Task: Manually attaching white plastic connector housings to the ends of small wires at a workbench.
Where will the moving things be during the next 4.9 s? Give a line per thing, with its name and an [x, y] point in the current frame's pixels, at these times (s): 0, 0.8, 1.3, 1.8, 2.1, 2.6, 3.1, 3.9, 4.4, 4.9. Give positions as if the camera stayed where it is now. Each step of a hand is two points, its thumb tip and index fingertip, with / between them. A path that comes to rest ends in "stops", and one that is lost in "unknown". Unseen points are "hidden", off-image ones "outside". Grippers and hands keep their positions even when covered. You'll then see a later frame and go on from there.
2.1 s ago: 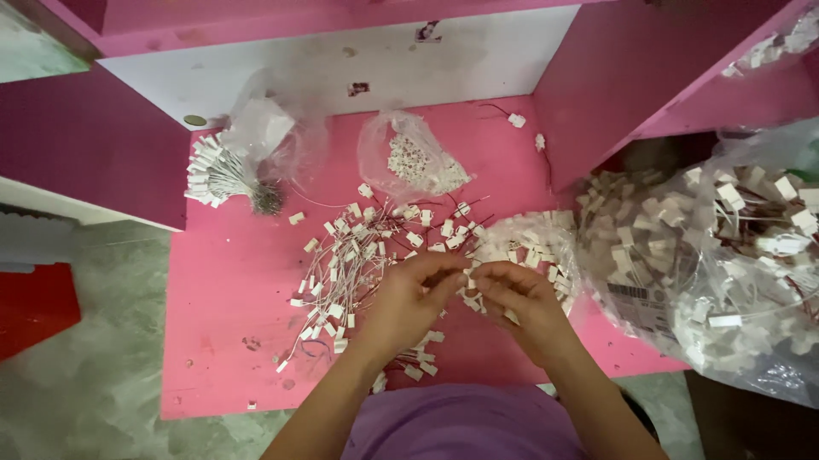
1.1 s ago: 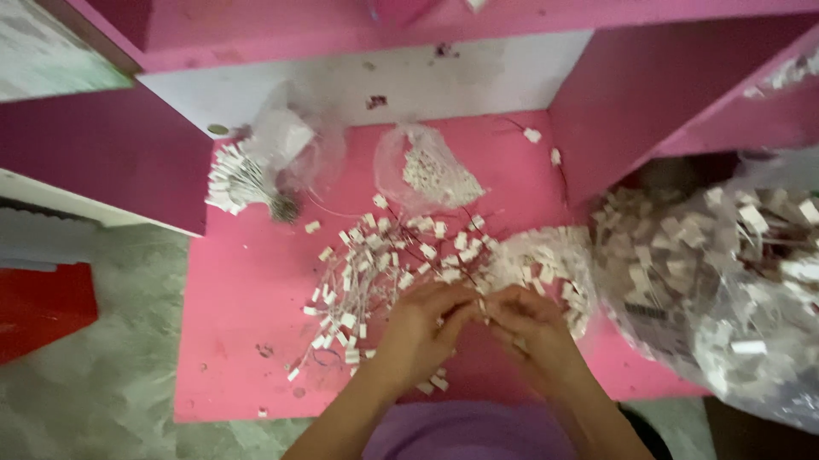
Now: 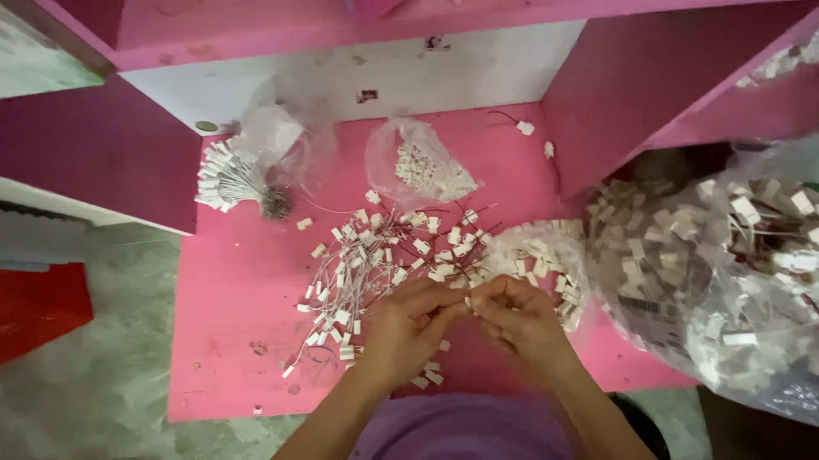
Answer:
white wire lead with connector: hidden hidden [403, 289] [413, 280] [406, 296] [441, 329] [459, 294] [462, 287] [460, 296] [477, 326]
white plastic connector housing: hidden [458, 319] [454, 335] [432, 324] [436, 361] [481, 300] [481, 293] [479, 309] [475, 312] [495, 316]
left hand: [462, 310]/[466, 294] [318, 282]/[325, 289] [391, 287]/[408, 285] [413, 284]/[419, 286] [390, 246]/[401, 242] [450, 309]/[463, 315] [446, 313]/[454, 318] [451, 306]/[455, 316] [453, 306]/[450, 312] [437, 290]/[441, 283]
right hand: [482, 301]/[477, 304] [456, 295]/[454, 316] [415, 306]/[408, 317] [424, 305]/[423, 310] [426, 336]/[423, 334] [477, 274]/[468, 280] [487, 265]/[477, 287] [468, 277]/[459, 284] [465, 278]/[456, 284] [496, 293]/[496, 315]

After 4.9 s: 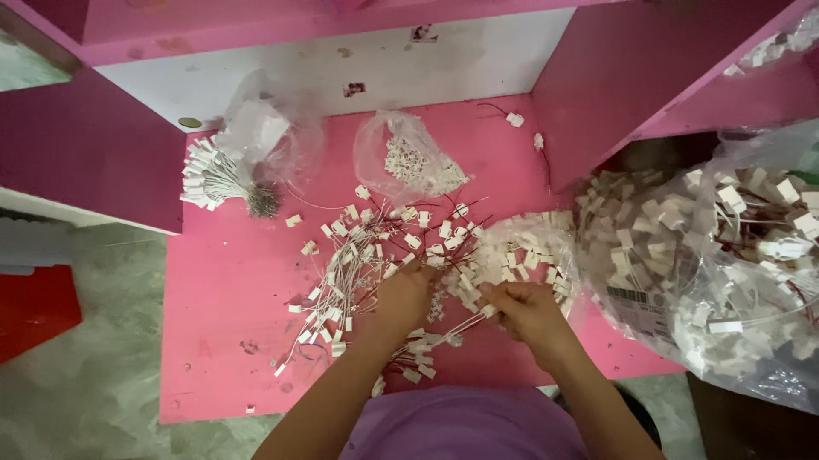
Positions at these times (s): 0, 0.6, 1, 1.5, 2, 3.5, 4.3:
white wire lead with connector: [470, 321] [457, 310] [465, 291] [472, 286] [458, 301] hidden hidden
white plastic connector housing: [488, 310] [471, 304] [473, 298] hidden hidden hidden hidden
short wire with white connector: hidden hidden hidden hidden hidden [448, 263] [453, 283]
left hand: [429, 286]/[433, 278] [448, 283]/[451, 275] [455, 287]/[460, 271] [463, 296]/[464, 277] [450, 313]/[449, 294] [442, 272]/[449, 268] [448, 272]/[450, 273]
right hand: [488, 287]/[488, 309] [471, 285]/[462, 288] [476, 280]/[468, 284] [484, 270]/[487, 281] [465, 291]/[470, 303] [455, 275]/[446, 276] [465, 283]/[449, 303]

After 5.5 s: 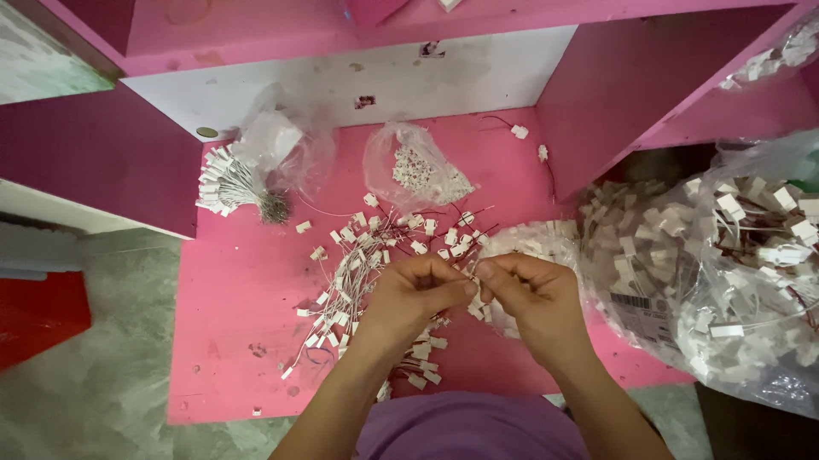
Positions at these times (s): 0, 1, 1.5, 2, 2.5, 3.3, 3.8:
left hand: [468, 289]/[463, 289] [453, 288]/[453, 297] [453, 307]/[456, 307] [457, 305]/[459, 309] [456, 300]/[454, 308] [453, 293]/[453, 298] [454, 292]/[452, 295]
right hand: [488, 270]/[477, 273] [486, 267]/[472, 274] [489, 293]/[473, 270] [498, 278]/[486, 263] [494, 277]/[488, 262] [479, 282]/[478, 271] [480, 275]/[471, 261]

